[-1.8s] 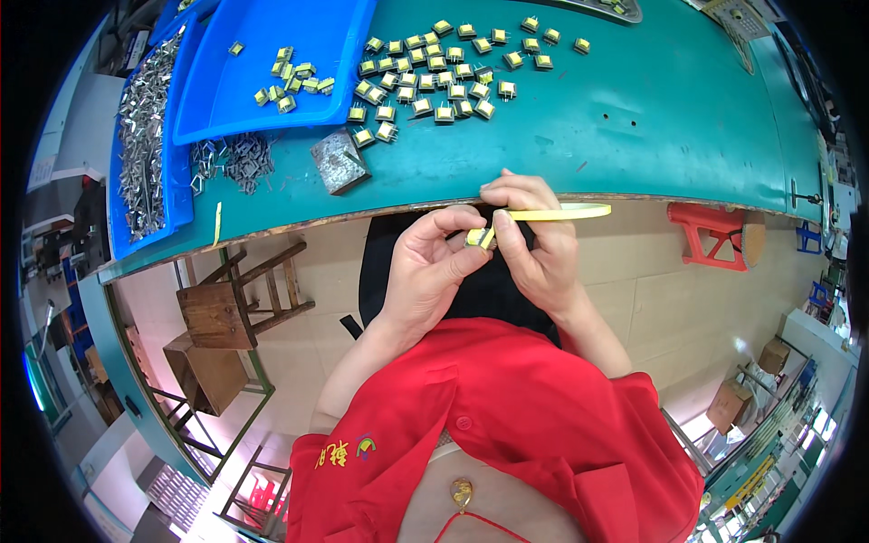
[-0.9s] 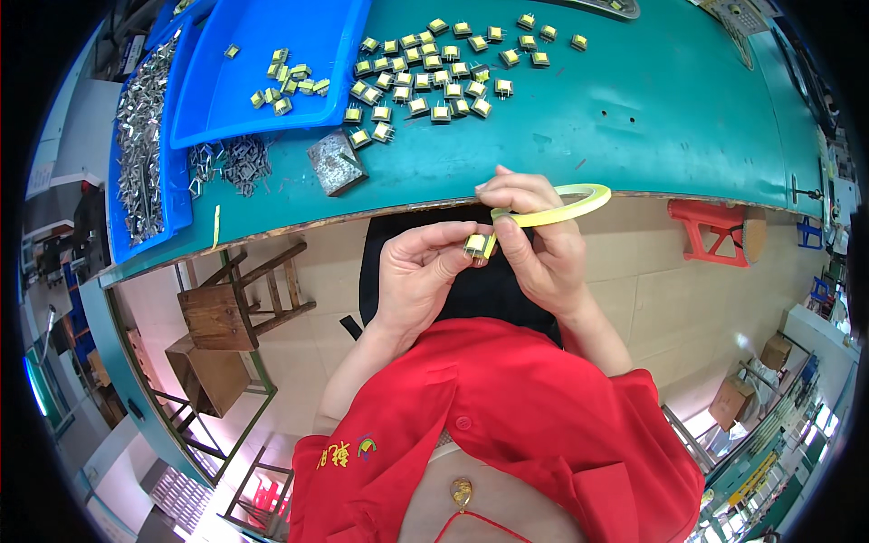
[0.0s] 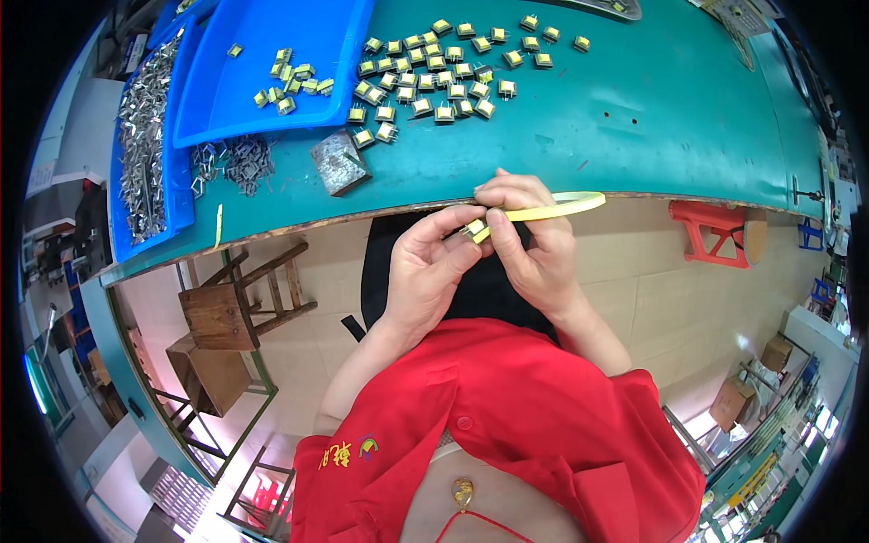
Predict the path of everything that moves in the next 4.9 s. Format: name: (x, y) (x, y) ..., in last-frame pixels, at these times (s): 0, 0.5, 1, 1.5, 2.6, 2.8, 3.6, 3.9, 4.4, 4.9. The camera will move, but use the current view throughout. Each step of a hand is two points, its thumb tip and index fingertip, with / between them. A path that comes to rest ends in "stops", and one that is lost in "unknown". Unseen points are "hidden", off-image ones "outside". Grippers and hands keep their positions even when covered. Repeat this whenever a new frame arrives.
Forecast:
yellow tape roll: (549, 205) (546, 207) (555, 211) (548, 214) (549, 213) (549, 213) (488, 183) (451, 145) (448, 134) (444, 119)
small yellow transformer: (475, 231) (472, 229) (476, 245) (472, 226) (472, 247) (474, 241) (424, 218) (388, 182) (391, 176) (393, 162)
left hand: (472, 245)/(476, 207) (461, 240)/(461, 209) (463, 258)/(465, 222) (471, 242)/(469, 202) (462, 262)/(458, 232) (466, 261)/(459, 228) (413, 234)/(398, 213) (371, 196)/(358, 178) (371, 185)/(362, 170) (372, 175)/(362, 158)
right hand: (487, 214)/(487, 196) (498, 232)/(493, 201) (489, 224)/(487, 197) (484, 218)/(482, 197) (482, 231)/(480, 200) (484, 224)/(480, 199) (441, 185)/(444, 186) (397, 155)/(409, 158) (396, 142)/(408, 149) (386, 129)/(401, 138)

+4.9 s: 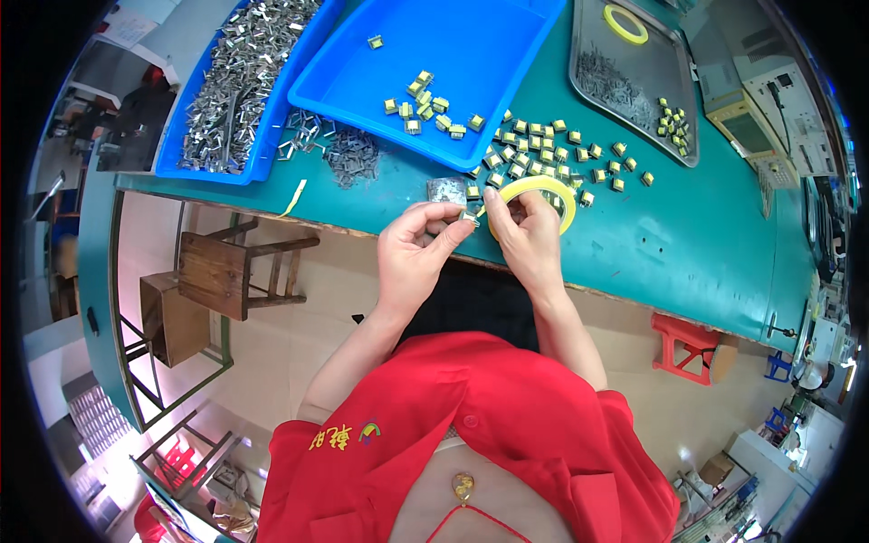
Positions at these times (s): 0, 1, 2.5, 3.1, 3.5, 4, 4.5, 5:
yellow tape roll: (534, 208) (610, 262) (631, 303) (657, 290) (660, 284) (645, 315) (625, 292) (608, 282)
small yellow transformer: (468, 219) (376, 78) stops
small yellow transformer: (616, 185) (616, 185) (616, 185) (611, 191) (623, 223) (583, 279) (557, 276) (557, 280)
left hand: (462, 227)/(458, 210) (534, 238)/(535, 222) (568, 302)/(567, 299) (601, 194)/(612, 178) (615, 230)/(623, 211) (571, 290)/(581, 261) (541, 276)/(559, 255) (540, 281)/(553, 265)
right hand: (488, 195)/(492, 206) (590, 248)/(589, 250) (592, 304)/(598, 295) (633, 272)/(635, 267) (638, 270)/(639, 267) (610, 302)/(614, 299) (593, 292)/(594, 290) (579, 286)/(579, 284)

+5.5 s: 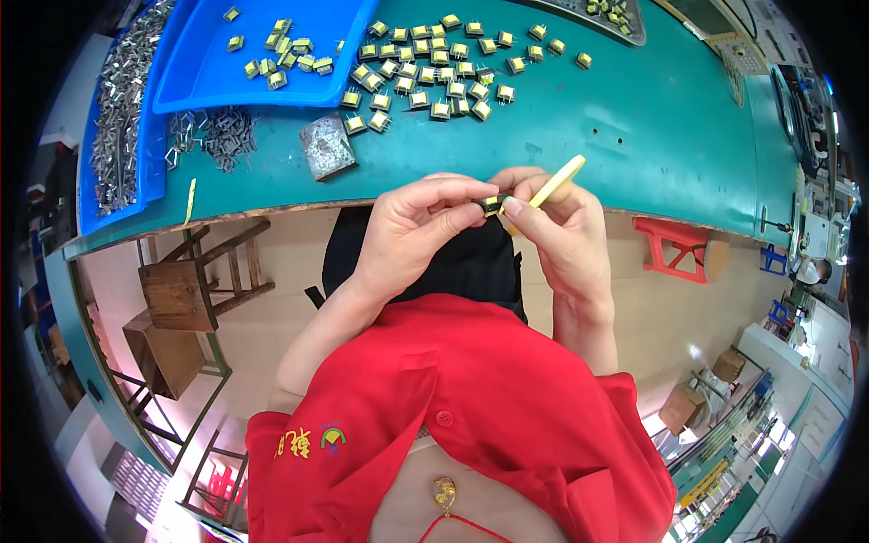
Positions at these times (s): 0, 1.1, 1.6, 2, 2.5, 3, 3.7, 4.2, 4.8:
yellow tape roll: (550, 187) (552, 192) (551, 192) (552, 191) (554, 196) (560, 203) (571, 212) (571, 213) (561, 210)
small yellow transformer: (492, 205) (496, 211) (497, 212) (495, 209) (494, 203) (495, 199) (506, 213) stops
right hand: (512, 204)/(512, 207) (514, 208)/(515, 209) (510, 214)/(514, 210) (505, 213)/(509, 209) (519, 196)/(504, 199) (526, 195)/(518, 189) (526, 210)/(526, 199) (523, 210)/(523, 199) (516, 208)/(514, 197)

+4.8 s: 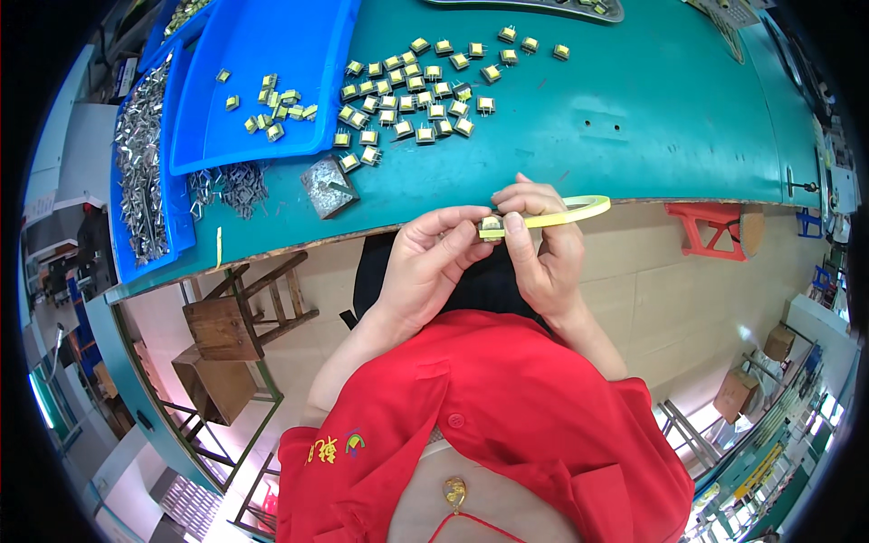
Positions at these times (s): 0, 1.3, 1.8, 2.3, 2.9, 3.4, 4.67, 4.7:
yellow tape roll: (557, 212) (558, 221) (566, 221) (569, 225) (559, 214) stops
small yellow transformer: (492, 227) (489, 241) (479, 228) (476, 239) (482, 229) stops
left hand: (465, 228)/(480, 209) (471, 249)/(482, 224) (462, 236)/(474, 211) (466, 253)/(469, 226) (468, 243)/(474, 214) (462, 225)/(471, 197) (465, 235)/(470, 204) (465, 232)/(469, 201)

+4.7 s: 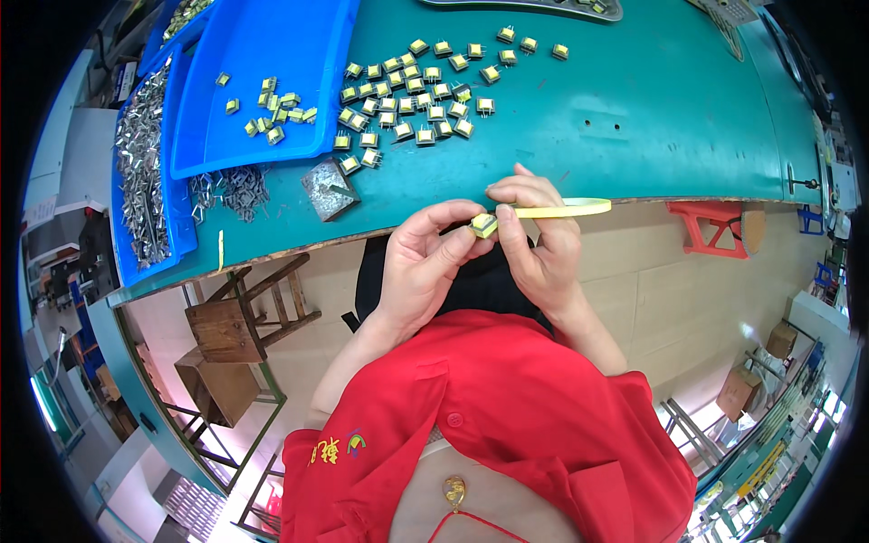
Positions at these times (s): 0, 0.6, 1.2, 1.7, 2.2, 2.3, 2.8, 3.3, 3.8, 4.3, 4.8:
small yellow transformer: (483, 225) (473, 223) (480, 235) (481, 217) (474, 234) (474, 236) (478, 235) (477, 230) (478, 245) (475, 230) (473, 229)
left hand: (465, 234)/(469, 202) (459, 234)/(463, 206) (466, 246)/(469, 220) (470, 234)/(470, 201) (458, 241)/(465, 212) (460, 245)/(466, 214) (464, 249)/(471, 219) (461, 240)/(467, 210) (463, 252)/(468, 223) (471, 245)/(475, 206) (459, 240)/(462, 207)
right hand: (503, 207)/(498, 195) (504, 221)/(499, 198) (500, 212)/(493, 191) (504, 213)/(492, 192) (508, 219)/(499, 194) (507, 219)/(497, 196) (492, 222)/(492, 202) (518, 219)/(499, 199) (502, 219)/(491, 196) (496, 213)/(489, 196) (504, 220)/(493, 197)

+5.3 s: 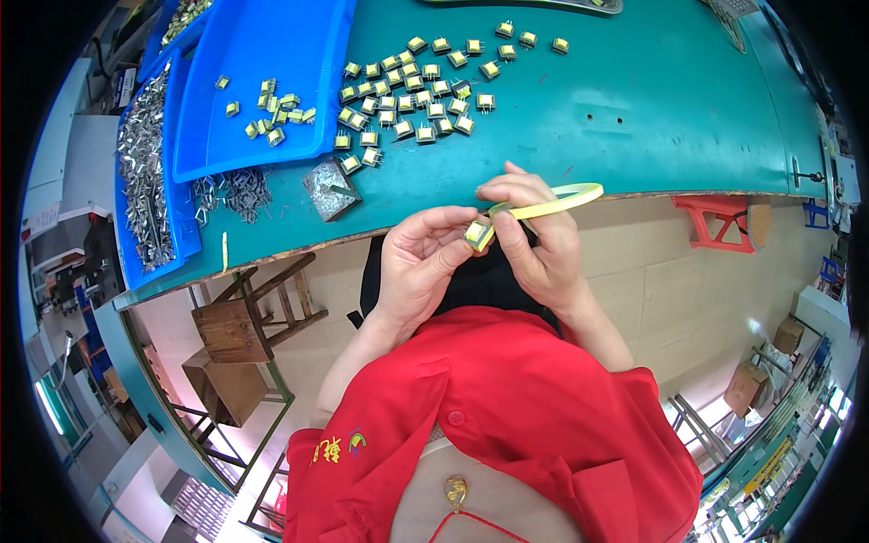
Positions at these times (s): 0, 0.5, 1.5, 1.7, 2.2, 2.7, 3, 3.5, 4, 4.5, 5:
yellow tape roll: (549, 201) (545, 204) (545, 199) (544, 201) (522, 213) (455, 186) (443, 155) (431, 142) (475, 159) (539, 185) (583, 205)
small yellow transformer: (478, 235) (476, 216) (479, 233) (475, 228) (430, 240) (377, 229) (363, 202) (362, 196) (252, 125) stops
left hand: (463, 249)/(468, 211) (465, 233)/(464, 202) (461, 241)/(468, 217) (475, 248)/(471, 213) (422, 252)/(418, 230) (374, 245)/(360, 216) (358, 215)/(348, 191) (356, 207)/(351, 185) (256, 149)/(239, 128) (471, 233)/(455, 195) (507, 215)/(505, 217)
right hand: (496, 217)/(490, 193) (501, 211)/(490, 192) (499, 217)/(485, 194) (497, 213)/(484, 196) (467, 214)/(457, 205) (401, 199)/(408, 196) (390, 172)/(403, 178) (380, 158)/(394, 165) (437, 162)/(433, 167) (487, 191)/(485, 182) (539, 206)/(527, 190)

